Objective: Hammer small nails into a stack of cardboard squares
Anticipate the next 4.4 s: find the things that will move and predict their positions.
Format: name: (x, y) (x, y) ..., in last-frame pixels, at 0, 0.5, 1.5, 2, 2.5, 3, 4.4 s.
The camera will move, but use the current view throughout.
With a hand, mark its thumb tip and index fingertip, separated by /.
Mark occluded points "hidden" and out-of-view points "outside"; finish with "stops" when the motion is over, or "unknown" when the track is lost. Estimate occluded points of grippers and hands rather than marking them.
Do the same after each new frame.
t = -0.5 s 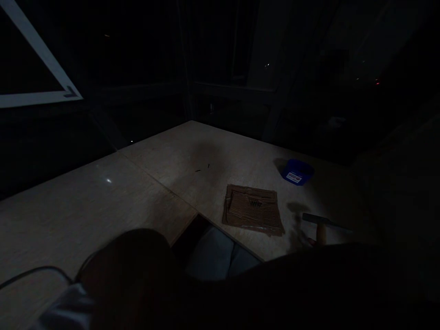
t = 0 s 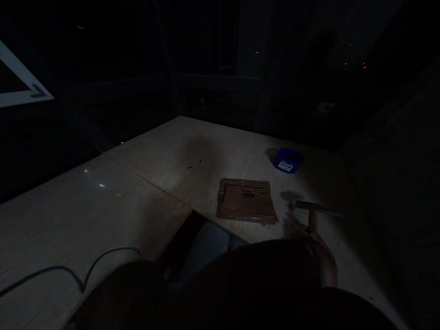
wooden-handled hammer: (313, 227) (311, 241) (303, 238) stops
right hand: (303, 234)/(300, 229) (304, 235)/(301, 227) (297, 230)/(295, 226) stops

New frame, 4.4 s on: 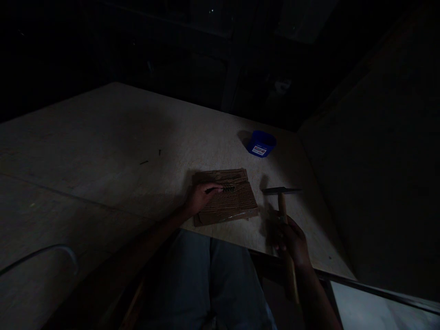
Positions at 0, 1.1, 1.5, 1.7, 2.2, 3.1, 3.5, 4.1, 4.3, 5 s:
wooden-handled hammer: (285, 227) (260, 222) (249, 218) (252, 217) (245, 219) (264, 201) (254, 196) (259, 199) (259, 200) (262, 202)
left hand: (221, 189)/(224, 189) (221, 192)/(223, 187) (221, 192)/(223, 187) (220, 193)/(223, 188) (220, 194)/(222, 187) (223, 195)/(226, 185) (225, 193)/(227, 190) (229, 193)/(229, 191) (227, 192)/(227, 192) (218, 196)/(218, 178)
right hand: (279, 220)/(275, 216) (252, 223)/(245, 213) (240, 221)/(234, 215) (242, 221)/(236, 214) (237, 219)/(230, 213) (256, 198)/(250, 188) (249, 186)/(246, 181) (255, 189)/(252, 184) (256, 189)/(252, 184) (260, 191)/(257, 188)

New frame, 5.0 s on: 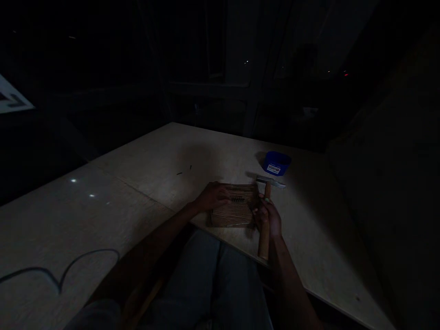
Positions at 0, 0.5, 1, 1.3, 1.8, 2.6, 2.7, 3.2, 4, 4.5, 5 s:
wooden-handled hammer: (266, 211) (273, 210) (273, 211) (271, 211) (269, 211) (266, 210) (266, 210) (264, 210) (263, 209) (261, 220) (242, 220)
small dark nail: (179, 173) (179, 173) (196, 179) (209, 184) (231, 197) (230, 198) (230, 199) (230, 199) (229, 199) (229, 199) hidden
left hand: (229, 202)/(231, 187) (177, 177)/(177, 171) (182, 173)/(185, 171) (206, 183)/(209, 183) (230, 197)/(234, 196) (229, 199)/(234, 198) (229, 199)/(233, 196) (230, 200)/(233, 197) (229, 200)/(230, 195) stops
right hand: (263, 200)/(263, 199) (269, 202)/(270, 199) (271, 201)/(272, 197) (268, 202)/(269, 199) (265, 202)/(264, 197) (262, 201)/(262, 197) (262, 201)/(261, 197) (261, 201)/(259, 196) (259, 201)/(259, 197) (250, 222)/(248, 212) (238, 218)/(231, 213)

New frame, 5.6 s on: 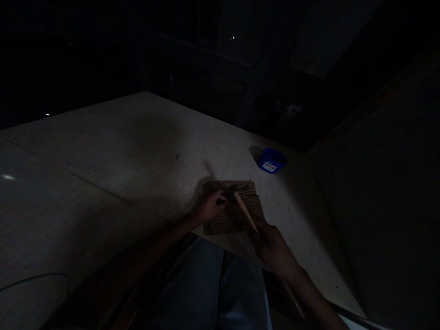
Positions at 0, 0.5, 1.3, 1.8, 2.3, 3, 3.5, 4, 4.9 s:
wooden-handled hammer: (255, 228) (278, 216) (288, 227) (287, 227) stops
small dark nail: (177, 157) (177, 157) (177, 157) (188, 165) (201, 175) (229, 200) stops
left hand: (227, 203)/(226, 196) (228, 204)/(231, 198) (190, 176)/(190, 170) (176, 158)/(176, 159) (198, 175)/(200, 175) (227, 200)/(229, 199) stops
right hand: (248, 229)/(236, 218) (271, 213)/(264, 202) (282, 216)/(276, 209) stops

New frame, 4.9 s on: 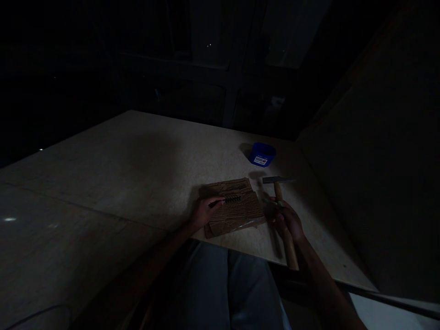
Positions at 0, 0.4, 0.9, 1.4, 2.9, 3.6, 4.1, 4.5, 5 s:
wooden-handled hammer: (283, 214) (282, 216) (259, 223) (245, 222) (265, 210) (266, 210) (275, 210) (285, 217) (338, 264)
stack of cardboard squares: (230, 207) (230, 207) (230, 207) (230, 207) (228, 207) (229, 207) (232, 206) (236, 205) (276, 205)
left hand: (223, 201)/(226, 199) (223, 202)/(226, 200) (223, 203)/(223, 194) (222, 204)/(222, 196) (230, 202)/(231, 199) (230, 203)/(230, 198) (207, 203)/(199, 191) (219, 206)/(205, 193) (264, 205)/(253, 188)
right hand: (276, 206)/(273, 200) (274, 208)/(267, 199) (247, 226)/(238, 217) (237, 226)/(230, 221) (259, 200)/(255, 194) (261, 201)/(257, 194) (273, 200)/(268, 189) (284, 209)/(277, 199) (332, 258)/(320, 240)

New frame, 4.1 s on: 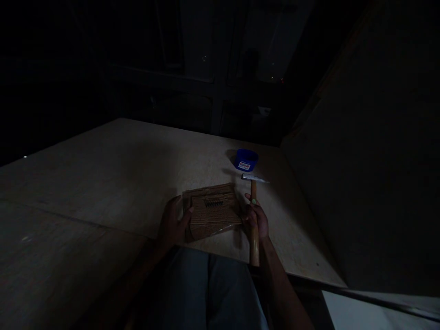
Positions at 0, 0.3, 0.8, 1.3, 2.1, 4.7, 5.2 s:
wooden-handled hammer: (254, 214) (262, 220) (309, 263) (326, 284) (251, 214) (247, 209) (247, 209)
stack of cardboard squares: (212, 211) (217, 209) (256, 209) (286, 209) stops
left hand: (190, 208)/(182, 197) (202, 211)/(189, 199) (246, 209)/(236, 192) (274, 212)/(265, 194) (202, 188)/(202, 186) (220, 261)/(221, 250) unknown
right hand: (250, 203)/(248, 193) (260, 211)/(255, 202) (302, 257)/(294, 240) (321, 282)/(308, 259) (249, 213)/(248, 205) unknown

